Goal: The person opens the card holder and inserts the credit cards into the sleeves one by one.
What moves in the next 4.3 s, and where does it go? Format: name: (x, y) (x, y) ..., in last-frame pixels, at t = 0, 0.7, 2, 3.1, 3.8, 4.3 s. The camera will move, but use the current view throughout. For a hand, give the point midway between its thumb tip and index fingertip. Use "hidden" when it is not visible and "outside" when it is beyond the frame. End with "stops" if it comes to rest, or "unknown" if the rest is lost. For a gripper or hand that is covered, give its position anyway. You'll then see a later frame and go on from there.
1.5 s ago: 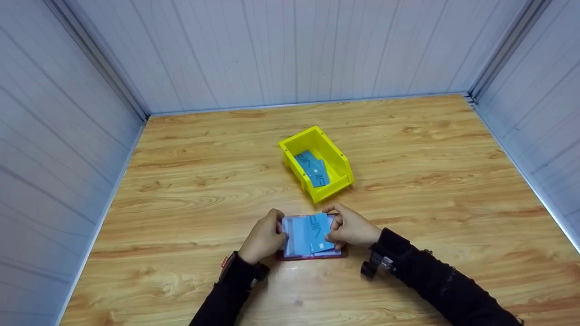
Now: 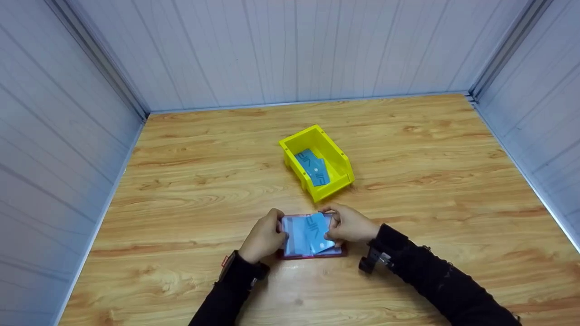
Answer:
blue VIP card: (318, 233) (308, 234) (297, 236) (303, 234) stops
left hand: (281, 224) (282, 224) (286, 225) (302, 237) stops
right hand: (318, 224) (311, 224) (307, 228) (334, 180) (315, 152) (309, 162)

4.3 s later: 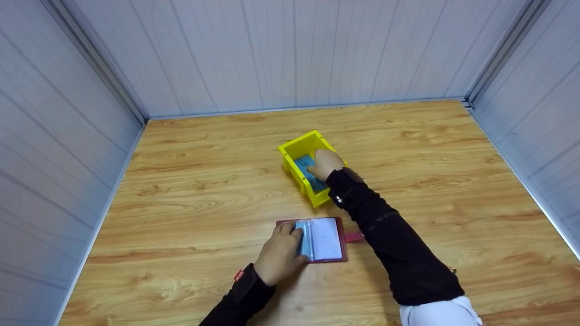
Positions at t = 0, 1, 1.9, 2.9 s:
blue VIP card: hidden hidden (308, 168) (323, 160)
right hand: (309, 167) (309, 169) (313, 167) (329, 158)

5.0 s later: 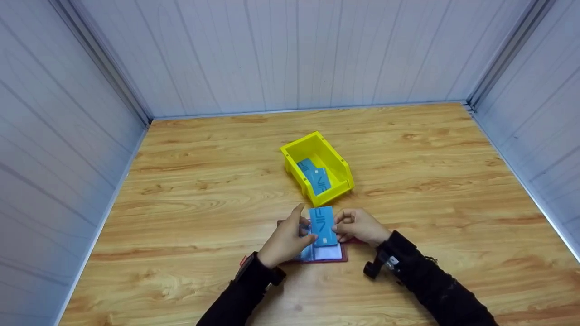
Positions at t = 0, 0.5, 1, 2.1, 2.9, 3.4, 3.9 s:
blue VIP card: (324, 226) (323, 227) (310, 223) (305, 232) (302, 231) (304, 233) (308, 239)
left hand: (307, 217) (310, 217) (297, 211) (292, 222) (292, 222) (293, 224) (296, 229)
right hand: (331, 226) (330, 227) (331, 227) (338, 236) stops

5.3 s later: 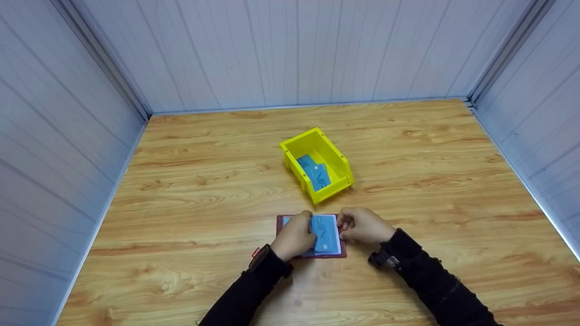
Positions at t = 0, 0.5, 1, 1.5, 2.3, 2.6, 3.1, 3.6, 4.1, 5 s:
blue VIP card: (319, 177) (319, 177) (319, 177) (319, 177) (319, 177) (312, 173) (312, 173) (312, 172) (311, 171) (311, 165)
left hand: (311, 225) (314, 222) (301, 234) (299, 238) stops
right hand: (338, 231) (338, 231) (336, 229) (334, 205) (312, 168) (312, 176) (314, 174) (315, 171) (315, 176) (313, 172)

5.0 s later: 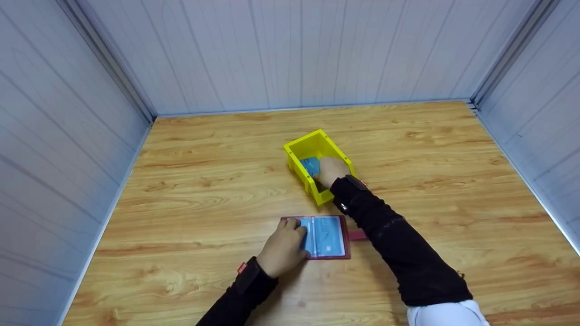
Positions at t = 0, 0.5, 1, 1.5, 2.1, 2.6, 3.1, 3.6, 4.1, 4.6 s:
blue VIP card: (314, 167) (320, 162) (334, 179) (340, 213) (347, 219) (350, 220) stops
left hand: (302, 240) (303, 239) (304, 240) (304, 240) (304, 240) (317, 237) (330, 234) (332, 234) (327, 228) (302, 216)
right hand: (316, 174) (322, 158) (338, 175) (345, 209) (351, 215) stops

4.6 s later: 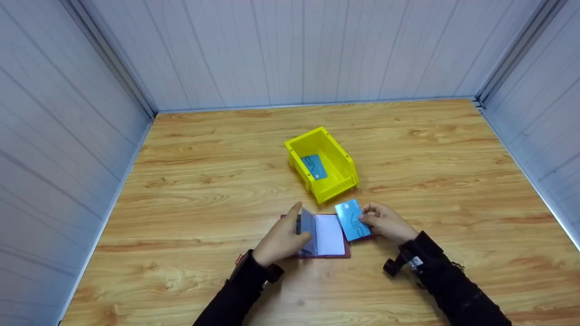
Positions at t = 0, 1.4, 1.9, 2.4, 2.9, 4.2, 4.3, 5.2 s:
blue VIP card: (353, 220) (323, 231) (325, 234) (326, 233) (318, 231) (305, 233) stops
left hand: (302, 215) (287, 217) (286, 216) (286, 216) (286, 217) (289, 216) (289, 216) (294, 222)
right hand: (356, 216) (328, 225) (331, 227) (330, 227) (322, 227) (314, 228) stops

